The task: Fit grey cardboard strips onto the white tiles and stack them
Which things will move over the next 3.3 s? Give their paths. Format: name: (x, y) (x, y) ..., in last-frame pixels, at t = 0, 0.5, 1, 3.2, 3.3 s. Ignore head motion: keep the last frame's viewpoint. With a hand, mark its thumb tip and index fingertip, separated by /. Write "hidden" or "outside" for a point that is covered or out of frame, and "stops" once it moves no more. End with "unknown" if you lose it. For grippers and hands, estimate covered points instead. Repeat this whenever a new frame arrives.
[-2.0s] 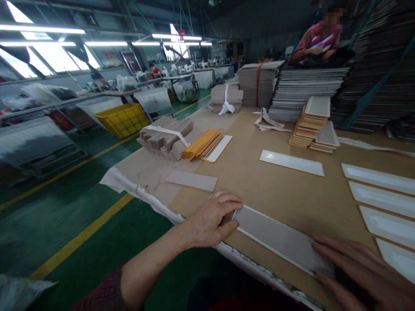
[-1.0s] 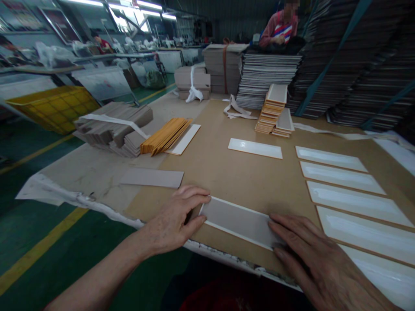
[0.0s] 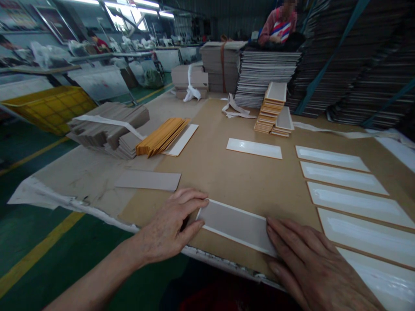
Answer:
grey cardboard strip: (236, 225) (242, 228) (248, 230) (286, 108) (285, 113)
white tile: (236, 227) (243, 230) (248, 232) (286, 111) (285, 115)
left hand: (202, 220)/(211, 205) (220, 247)/(233, 225) (234, 259)/(243, 229) (207, 184)/(221, 163) (219, 166)/(228, 147)
right hand: (277, 260)/(267, 230) (270, 264)/(268, 233) (319, 238)/(293, 212) (280, 132)/(278, 123) (275, 149)/(269, 137)

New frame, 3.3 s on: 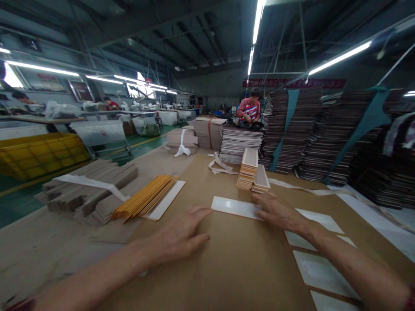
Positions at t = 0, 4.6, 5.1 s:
white tile: (237, 208) outside outside
left hand: (204, 237)/(214, 213) outside outside

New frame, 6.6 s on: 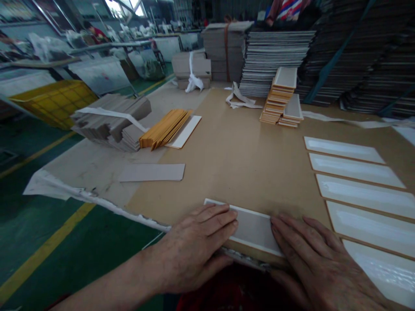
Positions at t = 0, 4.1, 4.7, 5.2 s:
grey cardboard strip: (245, 227) (295, 101) stops
white tile: (245, 229) (294, 103) stops
grey cardboard strip: (152, 173) (259, 244) outside outside
left hand: (228, 260)/(237, 228) (240, 259)/(253, 230) outside (343, 276)/(351, 266)
right hand: (277, 264)/(271, 229) (340, 287)/(310, 245) outside outside

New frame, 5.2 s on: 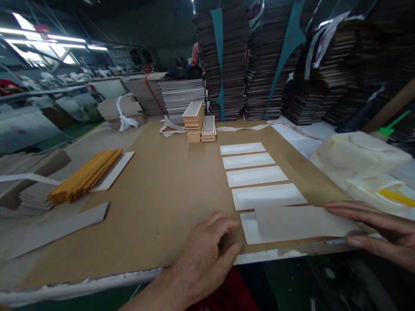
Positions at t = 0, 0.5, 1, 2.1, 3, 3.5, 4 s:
grey cardboard strip: (305, 223) (289, 224) (286, 223) (280, 222) (281, 222) (277, 223) (276, 224)
left hand: (235, 247)/(239, 237) (246, 245)/(240, 238) (244, 243)/(240, 238) (238, 238)/(249, 234) (242, 240)/(251, 234) (239, 240)/(250, 234) (254, 250)/(252, 232)
right hand: (345, 231)/(332, 209) (326, 232)/(312, 210) (322, 232)/(307, 211) (317, 231)/(301, 209) (326, 223)/(314, 208) (331, 229)/(307, 217) (331, 235)/(305, 221)

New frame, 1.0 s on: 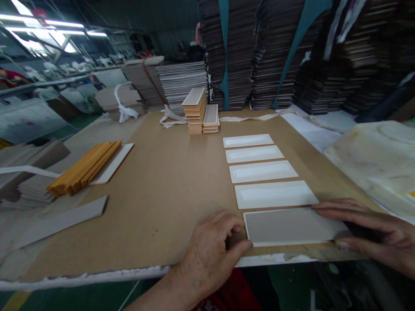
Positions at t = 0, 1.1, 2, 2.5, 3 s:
grey cardboard strip: (295, 225) (288, 224) (289, 224) (285, 224) (283, 226)
left hand: (247, 244)/(242, 239) (241, 239)/(253, 235) (244, 242)/(255, 235) (241, 241)/(254, 234) (257, 253)/(256, 232)
right hand: (335, 237)/(320, 213) (331, 236)/(313, 211) (344, 228)/(329, 210) (349, 235)/(320, 220) (348, 241)/(317, 223)

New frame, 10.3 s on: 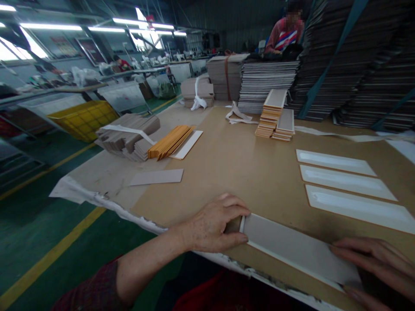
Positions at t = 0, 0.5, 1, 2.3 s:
grey cardboard strip: (295, 248) (295, 249) (291, 247) (286, 241)
left hand: (250, 244)/(256, 218) (248, 242)/(256, 220) (248, 237)/(257, 220) (245, 233)/(253, 220)

